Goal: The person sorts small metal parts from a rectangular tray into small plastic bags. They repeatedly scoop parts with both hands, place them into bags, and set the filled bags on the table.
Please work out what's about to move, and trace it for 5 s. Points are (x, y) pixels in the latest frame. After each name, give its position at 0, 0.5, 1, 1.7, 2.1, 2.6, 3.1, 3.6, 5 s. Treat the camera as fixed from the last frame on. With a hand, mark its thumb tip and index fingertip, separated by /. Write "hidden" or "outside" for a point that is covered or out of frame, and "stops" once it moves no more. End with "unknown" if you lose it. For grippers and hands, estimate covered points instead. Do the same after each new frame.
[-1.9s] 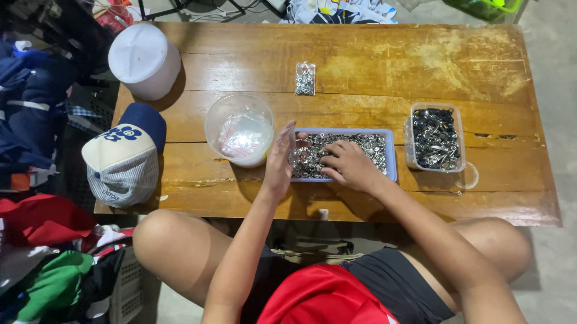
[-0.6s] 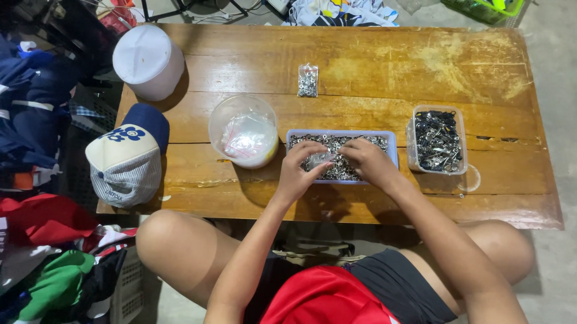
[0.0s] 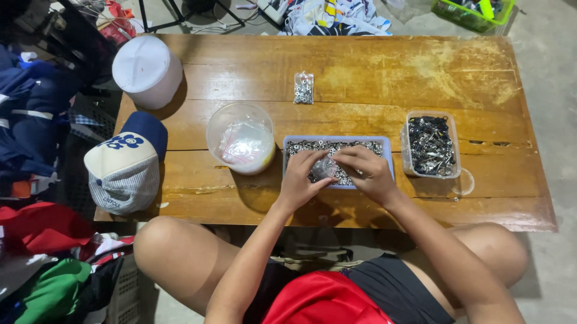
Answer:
right hand: (339, 162)/(331, 159) (335, 161)/(326, 160) (330, 166)/(322, 162) (330, 166)/(324, 156) (346, 167)/(339, 156) (362, 172)/(357, 157) (359, 168)/(353, 160) (356, 159)/(348, 156) (338, 160)/(329, 154)

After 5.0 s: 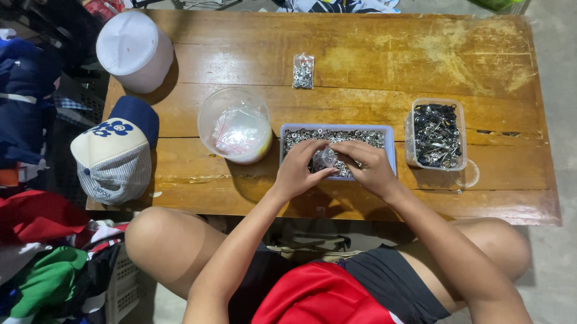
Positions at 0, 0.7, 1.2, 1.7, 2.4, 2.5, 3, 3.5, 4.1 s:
small clear plastic zip bag: (324, 158) (325, 161) (290, 149) (287, 140) (288, 149) (288, 149) (300, 141) (323, 160) (324, 161)
left hand: (335, 170)/(331, 140) (336, 173)/(330, 145) (267, 132)/(295, 121) (306, 154)/(298, 120) (280, 130)/(292, 118) (275, 129)/(294, 118) (310, 148)/(303, 123) (338, 175)/(332, 144) (336, 175)/(333, 145)
right hand: (337, 154)/(327, 147) (335, 155)/(324, 143) (341, 161)/(337, 141) (344, 159)/(337, 153) (359, 149)/(352, 138) (361, 152)/(349, 140) (353, 151)/(350, 139) (349, 151)/(345, 140) (352, 160)/(335, 148)

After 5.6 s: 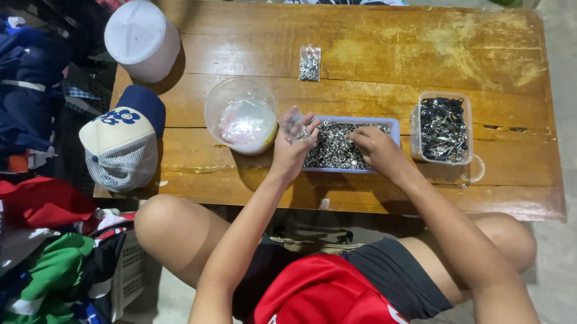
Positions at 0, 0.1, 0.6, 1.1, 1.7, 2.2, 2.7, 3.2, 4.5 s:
small clear plastic zip bag: (296, 128) (296, 129) (302, 133) (306, 133) (326, 144) (330, 151) (328, 152) (331, 155) (339, 149)
left hand: (316, 140)/(294, 109) (315, 140)/(294, 109) (310, 136)/(305, 113) (305, 125)/(309, 109) (340, 153)/(334, 126) (343, 158)/(339, 132) (339, 158)/(336, 136) (343, 161)/(338, 140) (349, 164)/(339, 131)
right hand: (357, 142)/(348, 139) (357, 144)/(345, 140) (350, 141)/(344, 135) (362, 140)/(357, 131) (357, 142)/(354, 132) (350, 144)/(335, 142) (343, 150)/(328, 148) (341, 151)/(328, 143) (338, 160)/(340, 133)

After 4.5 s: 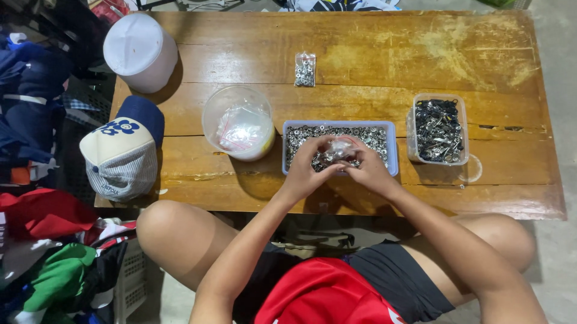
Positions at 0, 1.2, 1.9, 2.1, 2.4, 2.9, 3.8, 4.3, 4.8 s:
small clear plastic zip bag: (335, 154) (313, 150) (290, 144) (293, 140) (297, 141) (287, 137) (290, 137) stops
clear rectangular tub of dark metal parts: (438, 130) (438, 130) (438, 130) (438, 130) (438, 130) (436, 131) (414, 133) stops
lavender tray of silver metal parts: (340, 148) (338, 149) (315, 153) stops
left hand: (345, 169)/(335, 136) (318, 168)/(312, 161) (296, 162)/(289, 157) (298, 156)/(289, 153) (299, 152)/(294, 146) (290, 144)/(285, 140) (297, 144)/(291, 144) (303, 145)/(296, 141) (302, 146)/(296, 143)
right hand: (335, 165)/(336, 138) (330, 176)/(331, 173) (310, 173)/(311, 170) (310, 172)/(310, 162) (397, 126)/(422, 104) (408, 139)/(456, 104) (388, 143)/(429, 111) (353, 160)/(355, 146) (342, 176)/(344, 171)

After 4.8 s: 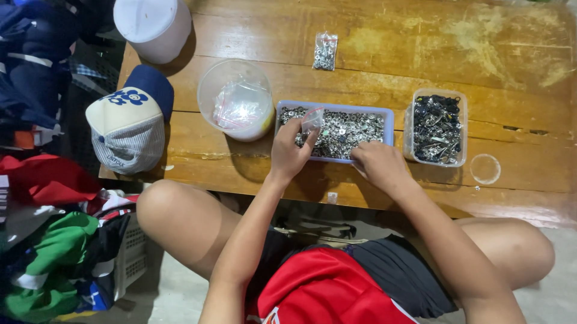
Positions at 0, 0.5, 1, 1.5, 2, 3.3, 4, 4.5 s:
small clear plastic zip bag: (311, 121) (305, 121) (304, 122) (315, 127) (322, 132) (326, 141) stops
left hand: (319, 130)/(312, 126) (316, 125)/(311, 120) (301, 123)/(316, 106) (329, 138)/(322, 107) (336, 148)/(326, 113) (340, 157)/(333, 125) (339, 158)/(335, 124) (334, 158)/(335, 126)
right hand: (355, 165)/(357, 161) (359, 150)/(360, 139) (361, 144)/(356, 138) (356, 140)/(352, 134) (355, 139)/(351, 131) (338, 141)/(333, 134) stops

